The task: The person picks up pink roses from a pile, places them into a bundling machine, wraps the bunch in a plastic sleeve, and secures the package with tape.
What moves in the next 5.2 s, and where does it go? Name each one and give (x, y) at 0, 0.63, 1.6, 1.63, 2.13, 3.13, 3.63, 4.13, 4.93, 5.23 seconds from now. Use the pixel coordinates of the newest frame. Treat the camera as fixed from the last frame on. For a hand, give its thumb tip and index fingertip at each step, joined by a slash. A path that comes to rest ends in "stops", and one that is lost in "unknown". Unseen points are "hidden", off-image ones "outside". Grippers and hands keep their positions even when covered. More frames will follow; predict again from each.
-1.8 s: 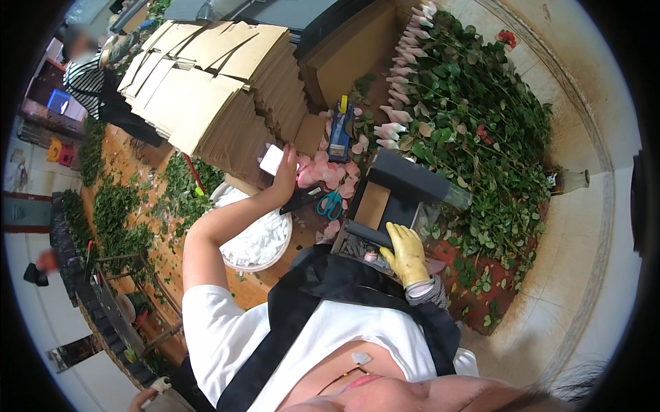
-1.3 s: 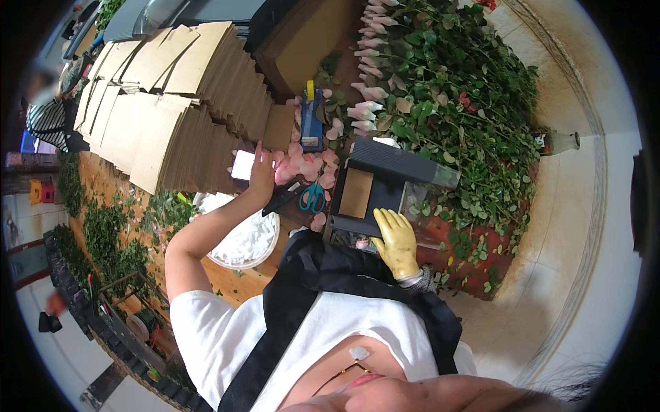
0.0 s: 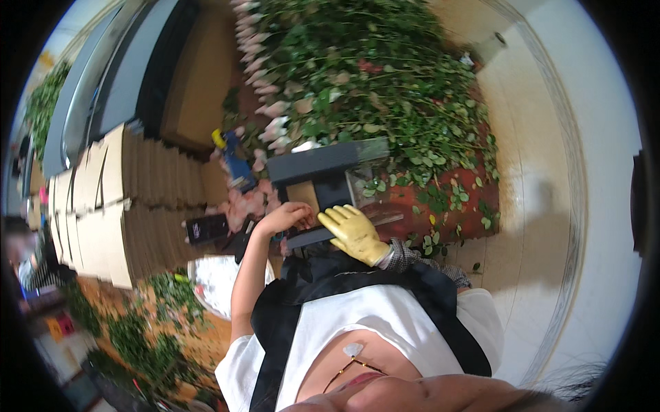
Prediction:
pink long-stemmed rose: hidden (386, 126) (374, 216) (374, 215) (370, 212) (370, 212) hidden hidden hidden hidden
pink long-stemmed rose: hidden hidden hidden hidden (374, 103) (423, 100) (371, 208) (361, 201) stops
left hand: (307, 209)/(312, 216) (316, 232)/(311, 218) (308, 233)/(309, 221) (309, 232)/(309, 220) (308, 229)/(308, 218) (313, 225)/(309, 210) (306, 225)/(306, 207) (305, 234)/(308, 213) (273, 223)/(271, 219) (215, 239)/(216, 241)
right hand: (334, 241)/(323, 215) (386, 135)/(383, 125) (389, 201)/(386, 193) (389, 184)/(387, 176) (391, 99)/(392, 92) (460, 113)/(449, 94) (386, 216)/(381, 202) (354, 116)/(352, 108) (382, 144)/(381, 127) (391, 153)/(394, 135)

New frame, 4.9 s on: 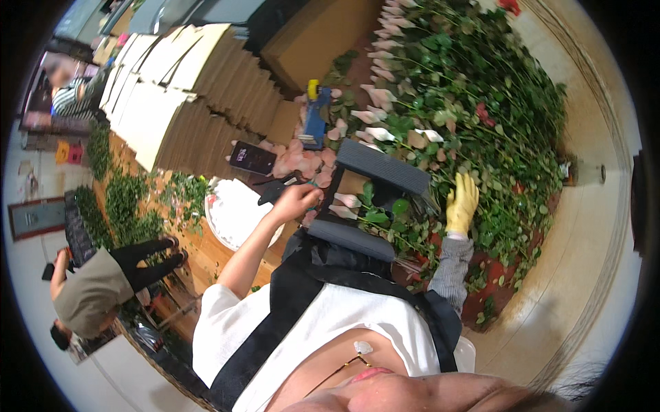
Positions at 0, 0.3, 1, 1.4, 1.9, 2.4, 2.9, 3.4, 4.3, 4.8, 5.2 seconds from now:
smartphone: (253, 159) (255, 158) (110, 135) (144, 80) (136, 92) stops
pink long-stemmed rose: hidden hidden hidden hidden hidden (453, 183) (464, 155) (454, 171) (411, 223) (421, 231) (403, 232)
left hand: (316, 191)/(316, 187) (255, 171)/(256, 173) (100, 148)/(105, 135) (129, 78)/(132, 77) (133, 92)/(135, 84) (341, 212)/(354, 203) (340, 206)/(351, 198) (335, 217)/(352, 198) (341, 211)/(355, 195) (333, 206)/(344, 197) (340, 191)/(352, 185)
right hand: (453, 188)/(462, 174) (455, 204)/(468, 190) (446, 230)/(457, 216) (446, 236)/(458, 222) (449, 246)/(462, 232) (459, 211)/(468, 200) (472, 157)/(475, 147) (468, 172)/(478, 153) (419, 237)/(420, 227) (426, 236)/(425, 227) (410, 243)/(410, 236)

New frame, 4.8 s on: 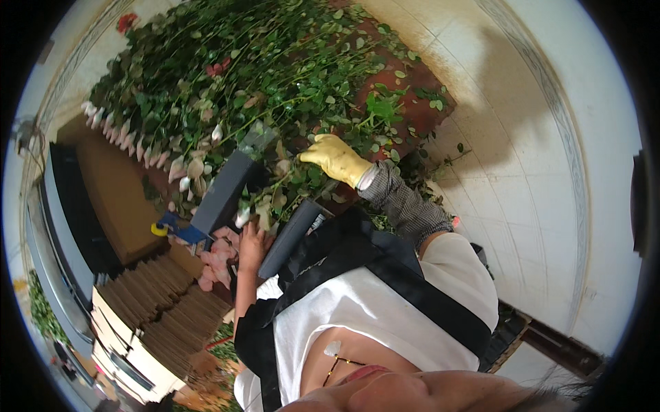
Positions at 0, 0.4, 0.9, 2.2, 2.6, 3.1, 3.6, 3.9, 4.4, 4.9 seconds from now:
pink long-stemmed rose: (302, 166) (303, 183) (306, 173) hidden hidden hidden hidden hidden hidden hidden
pink long-stemmed rose: hidden hidden hidden hidden (281, 129) (241, 82) (277, 113) (284, 130) (275, 131) (275, 131)
left hand: (270, 237)/(264, 225) (257, 227)/(253, 215) (269, 229)/(264, 218) (270, 227)/(251, 211) (270, 230)/(249, 218) (270, 230)/(251, 219) (272, 227)/(252, 217) (264, 238)/(246, 227) (297, 327)/(295, 331) (300, 329)/(300, 334)
right hand: (315, 159)/(304, 158) (321, 175)/(315, 174) (298, 134)/(288, 121) (330, 147)/(333, 153) (294, 130)/(289, 124) (252, 71)/(243, 70) (290, 97)/(286, 97) (302, 131)/(291, 121) (310, 133)/(298, 120) (325, 128)/(314, 116)

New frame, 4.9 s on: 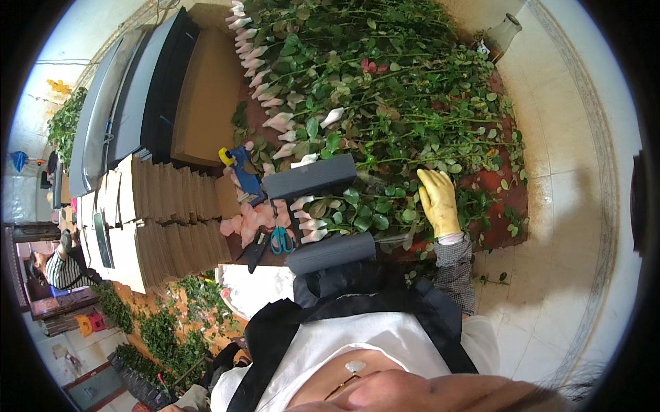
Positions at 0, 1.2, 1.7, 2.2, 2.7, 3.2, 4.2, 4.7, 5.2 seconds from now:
pink long-stemmed rose: hidden (383, 95) (402, 80) (398, 190) (387, 201) (386, 200) (379, 185) stops
left hand: (269, 322)/(265, 325) (310, 228)/(308, 211) (319, 230)/(310, 210) (321, 226)/(313, 208) (317, 225)/(308, 207) (322, 226)/(313, 209) (280, 236)/(282, 240) (289, 225)/(290, 229) (307, 212)/(307, 216)
right hand: (422, 187)/(422, 170) (393, 96)/(391, 88) (444, 82)/(434, 61) (439, 193)/(432, 179) (409, 199)/(412, 184) (409, 190)/(408, 183) (339, 230)/(340, 229) (338, 217)/(340, 218) (334, 211)/(338, 209)

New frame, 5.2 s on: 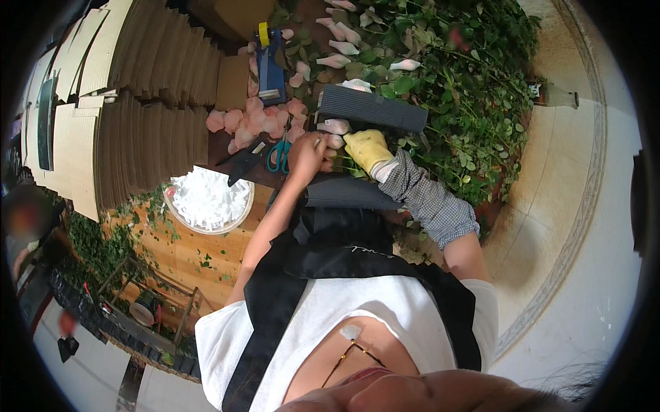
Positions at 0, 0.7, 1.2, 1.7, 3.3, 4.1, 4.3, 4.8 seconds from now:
left hand: (325, 137)/(320, 140) (312, 127)/(310, 128) (339, 128)/(334, 131) (194, 208)/(180, 206) (290, 140)/(287, 132) (315, 157)/(314, 145) (319, 169)/(321, 157) (319, 166)/(322, 157)
right hand: (346, 146)/(351, 145) (354, 127)/(354, 125) (360, 139)/(364, 135) (362, 131)/(366, 129) (352, 139)/(354, 130) (327, 172)/(334, 159) (332, 167)/(338, 154) (344, 149)/(348, 139)

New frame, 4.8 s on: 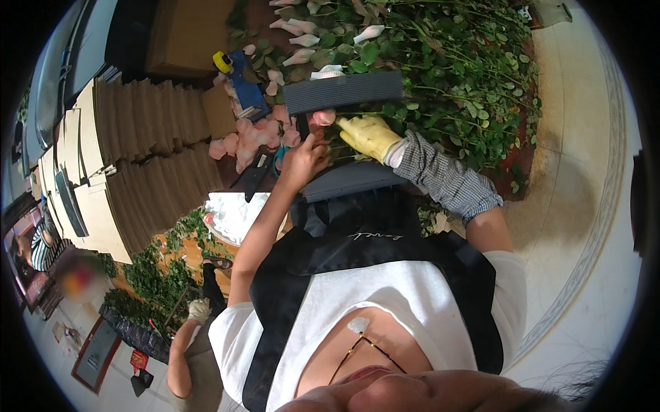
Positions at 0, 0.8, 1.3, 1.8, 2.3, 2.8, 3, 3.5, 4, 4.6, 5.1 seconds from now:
dark gray wrapping sheet: hidden hidden hidden hidden hidden hidden hidden (80, 54) (214, 49) (343, 85) (346, 94)
left hand: (325, 160)/(324, 151) (320, 129)/(307, 121) (325, 136)/(313, 125) (323, 135)/(315, 126) (334, 156)/(330, 153) (348, 152)/(337, 140) (353, 153)/(342, 142) (361, 147)/(348, 137) (351, 145)/(334, 129) (315, 135)/(307, 129) (314, 151)/(305, 156)
right hand: (343, 136)/(345, 125) (336, 138)/(340, 127) (334, 123)/(334, 115) (333, 137)/(320, 113) (340, 133)/(326, 113) (342, 137)/(323, 123) (340, 116)/(334, 95) unknown

